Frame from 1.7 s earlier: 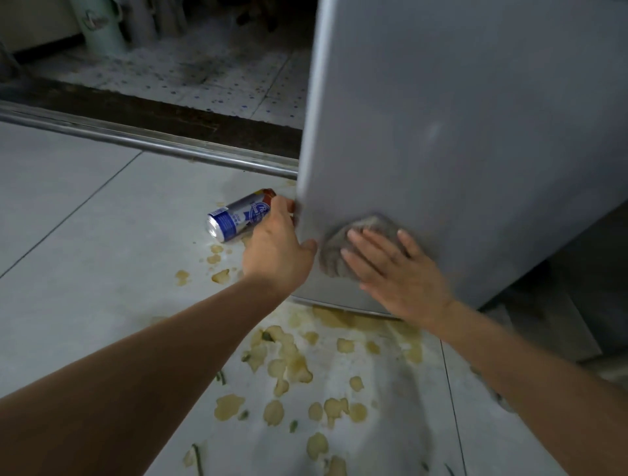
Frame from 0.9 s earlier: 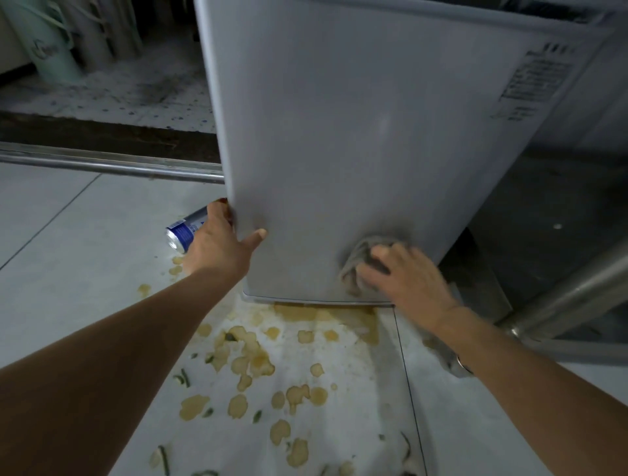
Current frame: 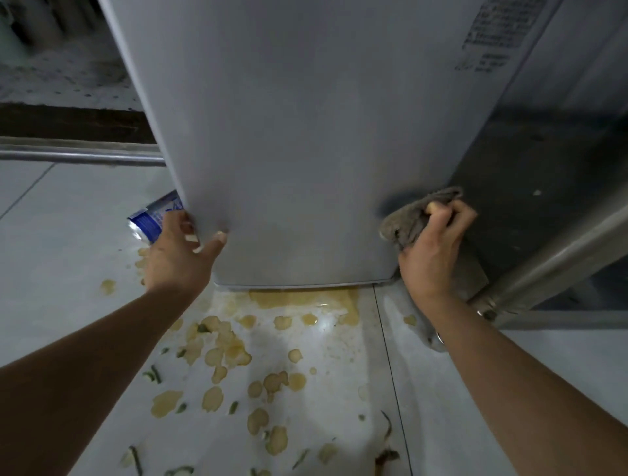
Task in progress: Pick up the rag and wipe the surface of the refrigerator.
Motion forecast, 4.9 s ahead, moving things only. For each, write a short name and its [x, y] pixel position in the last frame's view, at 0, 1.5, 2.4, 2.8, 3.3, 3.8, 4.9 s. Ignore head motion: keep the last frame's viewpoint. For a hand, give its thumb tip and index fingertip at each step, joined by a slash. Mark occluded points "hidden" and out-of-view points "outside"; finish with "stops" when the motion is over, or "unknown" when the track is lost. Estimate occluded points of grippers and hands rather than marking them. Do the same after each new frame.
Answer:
gray cloth rag: [414, 218] [380, 272] [212, 283] [192, 224] [230, 279] [287, 284] [412, 289]
left hand: [224, 231]/[194, 216] [203, 262]/[205, 231] [145, 289]/[166, 248] [129, 284]/[150, 251] [147, 291]/[168, 265] [200, 276]/[194, 233] [251, 272]/[228, 257]
right hand: [418, 238]/[426, 211] [372, 268]/[411, 266] [221, 282]/[248, 268] [208, 241]/[193, 222] [220, 298]/[201, 281] [276, 300]/[260, 283] [400, 304]/[414, 281]

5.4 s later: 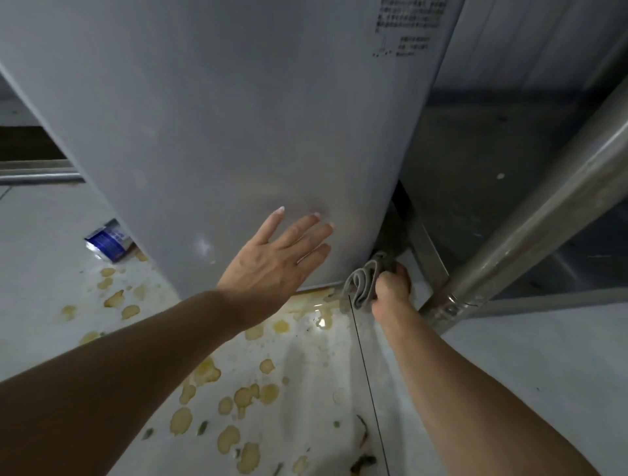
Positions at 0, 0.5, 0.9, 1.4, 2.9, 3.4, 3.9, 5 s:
gray cloth rag: [368, 279] [363, 275] [367, 245] [391, 169] outside outside outside outside
left hand: [281, 266]/[313, 243] [283, 260]/[327, 228] [294, 260]/[336, 222] [294, 159]/[352, 102] outside unknown
right hand: [380, 266]/[380, 261] [373, 258]/[374, 253] [376, 229]/[375, 221] [417, 132]/[433, 110] outside unknown

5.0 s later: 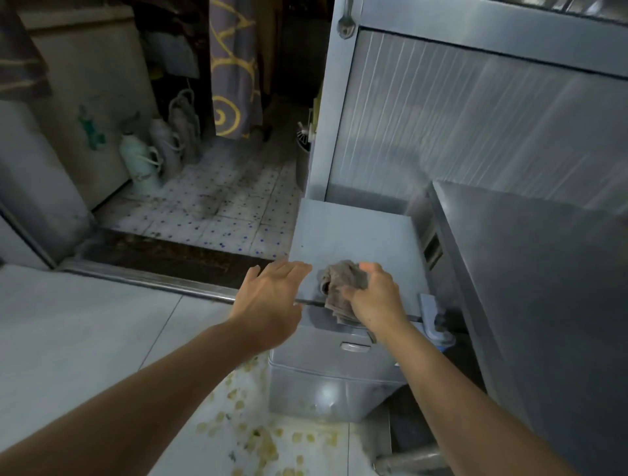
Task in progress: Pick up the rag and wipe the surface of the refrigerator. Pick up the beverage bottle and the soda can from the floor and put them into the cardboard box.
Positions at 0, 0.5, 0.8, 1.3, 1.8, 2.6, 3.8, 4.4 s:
gray cloth rag: [341, 287] [345, 285] [357, 296] stops
intact tall blue and silver can: [247, 347] [247, 347] [247, 347] [247, 347] [247, 347] [247, 347] [218, 330] [169, 337]
left hand: [300, 298]/[310, 256] [246, 335]/[245, 277] [137, 331]/[148, 276] [28, 317]/[65, 276] [143, 293]/[161, 273] [219, 332]/[225, 319] [206, 348]/[209, 326] [148, 363]/[158, 332]
right hand: [345, 283]/[360, 264] [314, 322]/[323, 312] [237, 332]/[260, 305] [118, 332]/[160, 312] [186, 305]/[215, 296] [226, 338]/[244, 337] [215, 360]/[238, 354] [169, 377]/[203, 372]

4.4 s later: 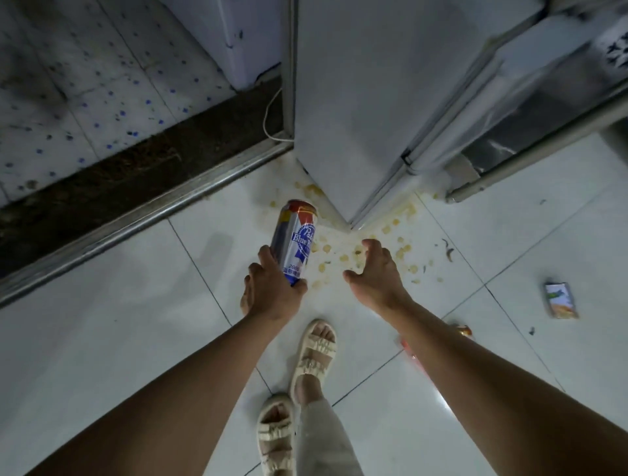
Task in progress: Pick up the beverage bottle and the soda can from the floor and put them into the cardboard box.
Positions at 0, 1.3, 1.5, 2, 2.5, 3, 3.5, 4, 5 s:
intact tall blue and silver can: [293, 241] [447, 347] [430, 338] [426, 338] [590, 359] outside hidden hidden hidden
pink plastic beverage bottle: [410, 351] [410, 351] [430, 361] [433, 358] [616, 407] hidden hidden hidden hidden
left hand: [305, 279]/[269, 249] [450, 375]/[429, 347] [431, 363]/[415, 336] [425, 363]/[411, 334] [591, 404]/[564, 350] outside unknown
right hand: [344, 268]/[364, 236] [456, 399]/[469, 376] [432, 377]/[450, 356] [434, 373]/[450, 358] [605, 428]/outside outside unknown

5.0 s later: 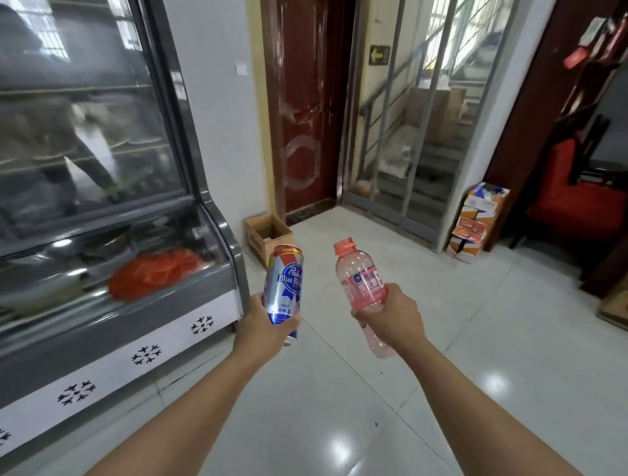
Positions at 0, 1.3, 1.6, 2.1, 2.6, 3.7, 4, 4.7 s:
intact tall blue and silver can: [284, 287] [284, 179] [273, 177] [259, 193] [264, 226] [266, 265] stops
pink plastic beverage bottle: [364, 289] [325, 164] [311, 159] [287, 171] [283, 206] [273, 251] stops
left hand: [298, 314]/[269, 297] [302, 167]/[287, 165] [294, 160]/[280, 161] [272, 172]/[262, 174] [270, 203]/[261, 207] [273, 236]/[265, 239] [265, 212]/[260, 216] [267, 173]/[258, 178]
right hand: [354, 311]/[376, 293] [323, 166]/[331, 161] [311, 158]/[317, 155] [284, 167]/[290, 166] [278, 201]/[284, 202] [277, 236]/[279, 237] [274, 215]/[278, 216] [277, 177]/[278, 177]

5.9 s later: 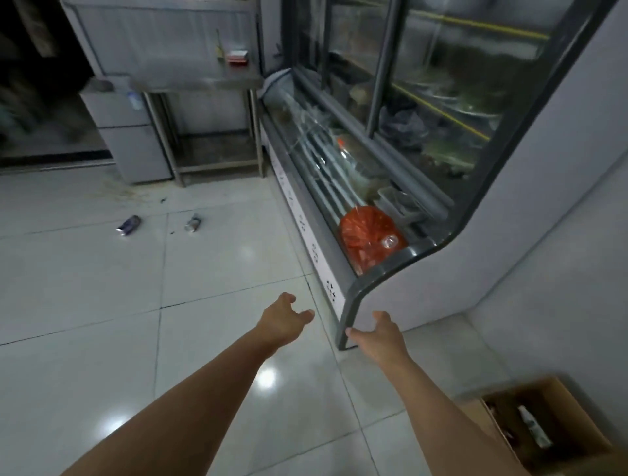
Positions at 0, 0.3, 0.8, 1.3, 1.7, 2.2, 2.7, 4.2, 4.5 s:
left hand: [313, 307]/[293, 296] [144, 291]/[132, 285] outside outside [1, 146]/outside [57, 126]/[53, 130] [101, 123]/[99, 128] [169, 217]/[168, 217] [158, 212]/[156, 212]
right hand: [347, 328]/[372, 313] [198, 298]/[233, 278] [71, 246]/[111, 229] [47, 179]/[80, 172] [47, 148]/[75, 148] [85, 130]/[109, 133] [117, 129]/[135, 131] [188, 223]/[199, 223] [176, 219]/[186, 219]

